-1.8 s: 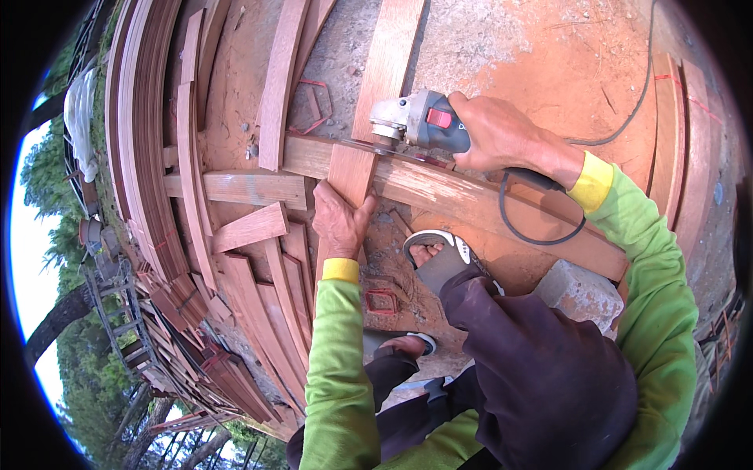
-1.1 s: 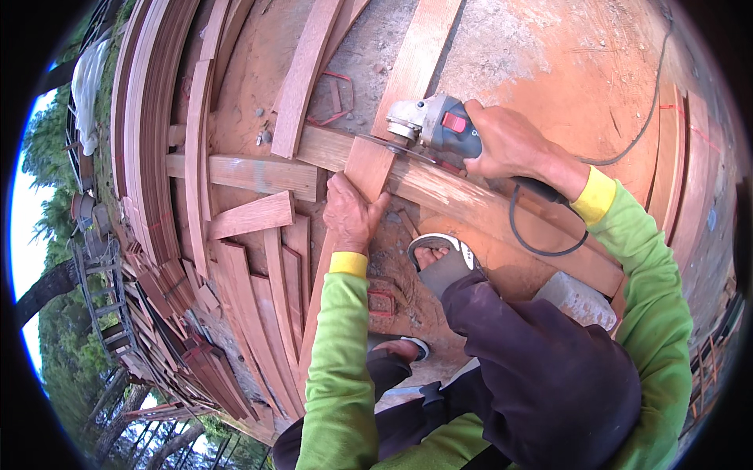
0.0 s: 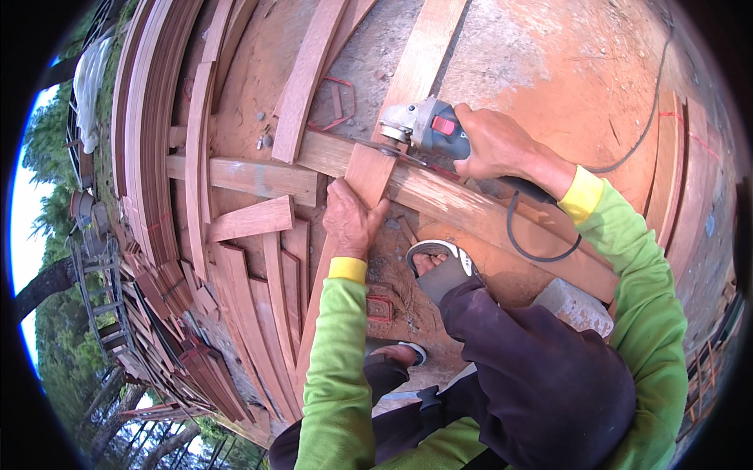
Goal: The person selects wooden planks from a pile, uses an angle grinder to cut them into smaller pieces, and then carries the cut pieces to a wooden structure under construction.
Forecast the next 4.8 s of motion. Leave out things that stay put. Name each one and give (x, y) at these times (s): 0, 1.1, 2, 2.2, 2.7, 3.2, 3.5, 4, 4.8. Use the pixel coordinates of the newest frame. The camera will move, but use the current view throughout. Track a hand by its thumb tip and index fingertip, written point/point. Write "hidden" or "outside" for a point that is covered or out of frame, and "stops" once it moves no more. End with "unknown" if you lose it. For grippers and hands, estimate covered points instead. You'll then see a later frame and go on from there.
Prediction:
angle grinder: (447, 132) (433, 122) (536, 66) (554, 68) (577, 79) (556, 93) (550, 110) (539, 110) (518, 64)
stack of long wooden planks: (326, 264) (321, 274) (325, 280) stops
pale wooden plank offcut: (426, 47) (426, 47) (424, 44) (439, 7) outside (260, 57) stops
left hand: (385, 200)/(348, 186) (387, 199)/(349, 187) (403, 156)/(387, 143) (411, 126)/(384, 111) (359, 111)/(321, 89) (546, 197)/(499, 149) (561, 217)/(547, 180) (555, 200)/(526, 162) (428, 285)/(404, 257)
right hand: (463, 163)/(469, 124) (449, 151)/(454, 114) (527, 90)/(541, 68) (543, 90)/(557, 73) (562, 87)/(575, 70) (539, 104)/(544, 99) (559, 106)/(540, 109) (544, 112)/(523, 116) (507, 71)/(514, 78)

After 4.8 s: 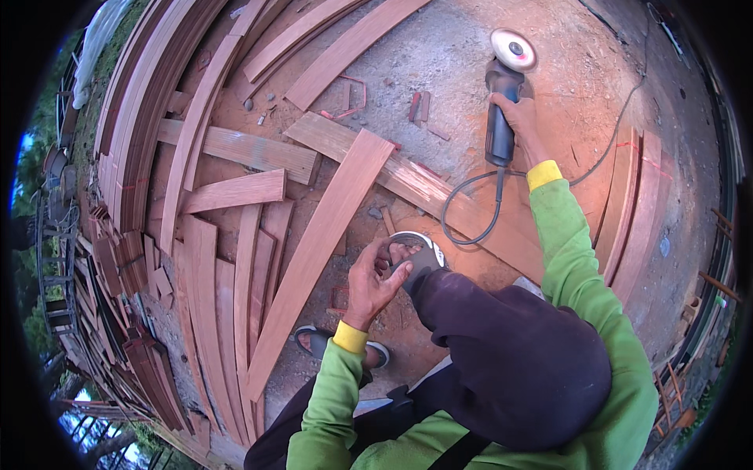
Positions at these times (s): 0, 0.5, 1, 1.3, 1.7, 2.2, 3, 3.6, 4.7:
stack of long wooden planks: (313, 249) (319, 248) (289, 290) (275, 335) (271, 339) (266, 341) (186, 337) (213, 427) outside
left hand: (409, 266)/(387, 240) (338, 260)/(295, 236) (344, 244)/(295, 225) (279, 327)/(282, 337) (261, 342)/(279, 325) (253, 346)/(261, 336) (242, 459)/(227, 438) outside/(221, 462) outside
right hand: (494, 98)/(498, 106) (496, 104)/(513, 117) (461, 113)/(477, 85) (390, 172)/(348, 150) (343, 228)/(286, 221) (329, 243)/(299, 233) (347, 220)/(306, 185) (323, 275)/(275, 265) (275, 458)/(225, 464)

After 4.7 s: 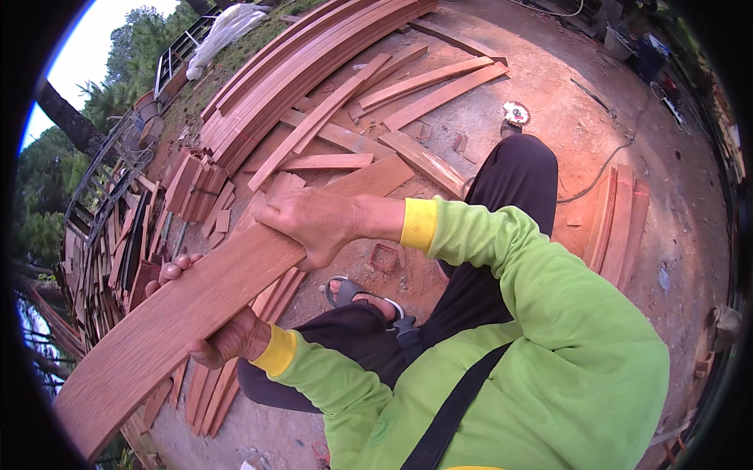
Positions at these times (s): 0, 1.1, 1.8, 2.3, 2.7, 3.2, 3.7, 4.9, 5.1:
stack of long wooden planks: (241, 270) (335, 165) (257, 177) (240, 177) (261, 165) (253, 234) (252, 234) (273, 237) (277, 223)
pale wooden plank offcut: (426, 79) (426, 79) (426, 79) (426, 79) (426, 79) (426, 79) (426, 79) (405, 101) (399, 109)
reddish wooden plank offcut: (445, 94) (445, 94) (445, 94) (445, 94) (445, 94) (434, 98) (420, 90) (416, 92) (411, 98)
left hand: (195, 348)/(149, 279) (189, 277)/(188, 183) (174, 262)/(159, 206) (201, 169)/(189, 156) (223, 145)/(208, 140) (181, 210)/(174, 207) (185, 209)/(174, 207) (187, 205)/(171, 214) (192, 191)/(180, 191)
right hand: (300, 259)/(267, 219) (414, 184)/(371, 120) (335, 169)/(285, 123) (399, 95)/(404, 89) (445, 111)/(442, 98) (444, 98)/(425, 87) (424, 93)/(401, 81) (429, 91)/(417, 84) (427, 94)/(416, 85)

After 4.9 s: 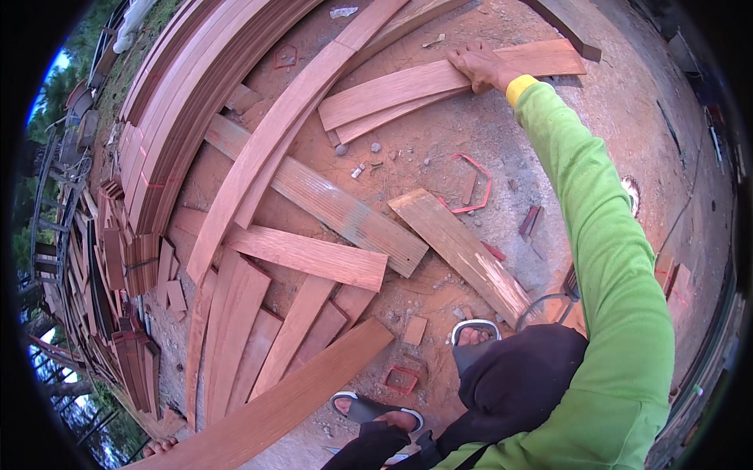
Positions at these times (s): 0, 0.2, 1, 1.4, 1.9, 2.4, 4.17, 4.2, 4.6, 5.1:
stack of long wooden planks: (265, 417) (265, 417) (174, 431) hidden outside outside outside outside outside outside
pale wooden plank offcut: (435, 96) (427, 116) (475, 185) (539, 293) (538, 464) (207, 431) hidden hidden hidden hidden
reddish wooden plank offcut: (453, 74) (447, 90) (502, 163) (565, 277) (589, 464) (182, 454) hidden hidden hidden hidden
left hand: outside/(147, 447) outside/(138, 435) (140, 455)/(117, 404) unknown
right hand: (480, 79)/(457, 59) (480, 89)/(461, 68) (527, 179)/(517, 145) (609, 325)/(620, 285) unknown

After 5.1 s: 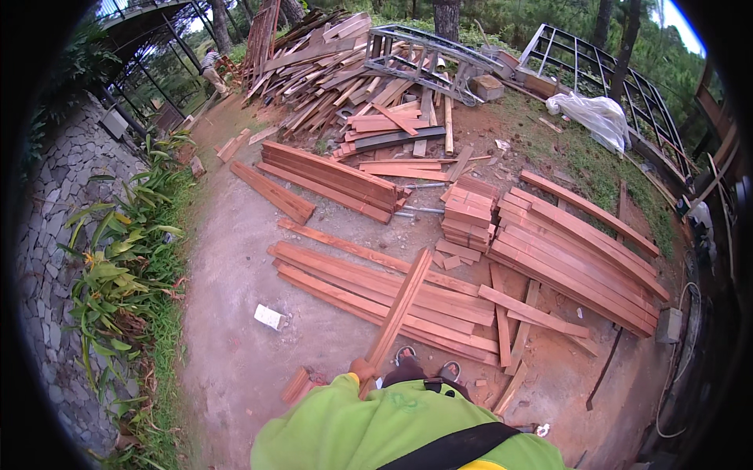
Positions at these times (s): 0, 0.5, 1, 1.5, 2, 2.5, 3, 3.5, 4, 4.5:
stack of long wooden planks: (394, 320) (453, 297) (465, 312) (465, 325) (513, 327) (498, 333) (478, 327) (472, 320) (452, 322) (371, 386)
left hand: (378, 376)/(370, 369) (415, 351)/(412, 343) (416, 342)/(414, 333) (418, 340)/(424, 326) (460, 348)/(474, 334) (442, 350)/(448, 333) (433, 346)/(438, 331) (417, 347)/(421, 334) (400, 354)/(401, 340) (384, 395)/(385, 380)
right hand: (479, 412)/(477, 412) (473, 417)/(463, 418) (465, 426)/(454, 427) (449, 437)/(437, 439) (470, 449)/(461, 449) (458, 446)/(450, 448) (466, 437)/(460, 439) (460, 434)/(453, 435) (470, 422)/(470, 421) (373, 371)/(355, 357)

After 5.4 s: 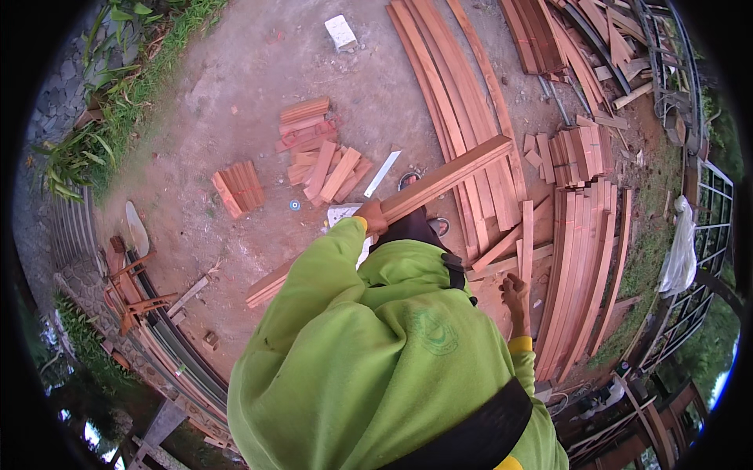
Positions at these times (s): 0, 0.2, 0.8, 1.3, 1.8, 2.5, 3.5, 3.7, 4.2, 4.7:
stack of long wooden planks: (394, 208) (387, 186) (368, 183) (351, 167) (334, 140) (250, 131) (267, 48) (264, 50) (255, 76) (265, 143)
bundle of short planks tied with red string: (228, 194) (228, 194) (228, 194) (228, 194) (228, 194) (228, 194) (235, 199) (233, 200) (202, 198) (163, 163)
left hand: (379, 230)/(376, 211) (371, 219)/(365, 202) (366, 212)/(355, 205) (369, 191)/(353, 197) (376, 137)/(372, 159) (251, 80)/(265, 93) (207, 39)/(218, 36) (204, 45)/(215, 42) (207, 57)/(221, 51) (224, 94)/(241, 87)
right hand: (504, 275)/(503, 274) (497, 279)/(493, 279) (501, 167)/(499, 171) (424, 24)/(426, 29) (217, 41)/(215, 42) (188, 118)/(183, 126) (233, 178)/(227, 190) (229, 182)/(226, 193) (197, 189)/(201, 188) (159, 159)/(162, 169)

